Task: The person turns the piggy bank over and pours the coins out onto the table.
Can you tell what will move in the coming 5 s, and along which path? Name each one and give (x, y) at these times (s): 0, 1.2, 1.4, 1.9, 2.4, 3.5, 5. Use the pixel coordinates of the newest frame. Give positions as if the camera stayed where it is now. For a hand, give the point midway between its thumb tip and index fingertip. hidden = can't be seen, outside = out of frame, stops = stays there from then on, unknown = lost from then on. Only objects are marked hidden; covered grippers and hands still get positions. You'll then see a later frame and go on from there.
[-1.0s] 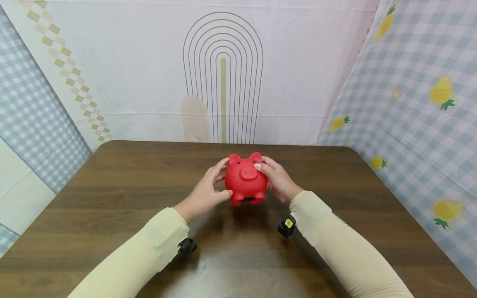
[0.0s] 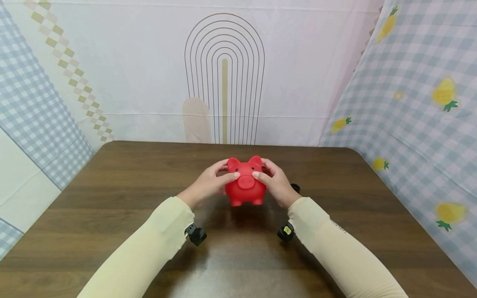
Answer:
red piggy bank: (245, 181) (241, 180) (240, 180) (241, 176) (242, 171) (244, 159) (241, 176)

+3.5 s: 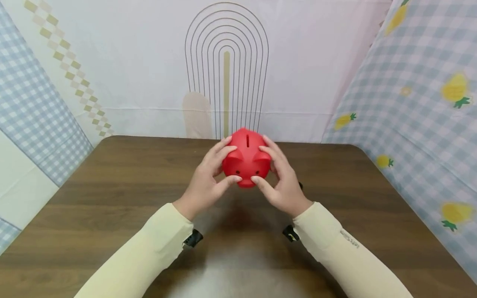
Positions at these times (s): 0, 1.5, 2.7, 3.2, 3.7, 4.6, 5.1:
red piggy bank: (246, 157) (243, 174) (243, 172) (243, 159) (243, 158) (240, 167) (241, 154)

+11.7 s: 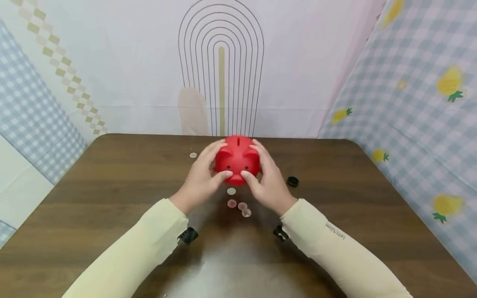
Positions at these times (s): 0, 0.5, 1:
red piggy bank: (237, 160) (236, 174) (236, 176)

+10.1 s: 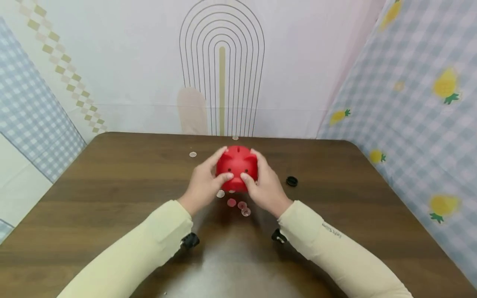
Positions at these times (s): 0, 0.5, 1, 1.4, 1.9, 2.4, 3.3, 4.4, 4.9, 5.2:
red piggy bank: (237, 169) (240, 151) (244, 147) (240, 149) (231, 150) (218, 153) (206, 158) (197, 167) (194, 171) (192, 171)
left hand: (234, 159) (234, 158) (237, 153) (234, 153) (225, 153) (213, 156) (200, 159) (192, 163) (189, 167) (186, 167)

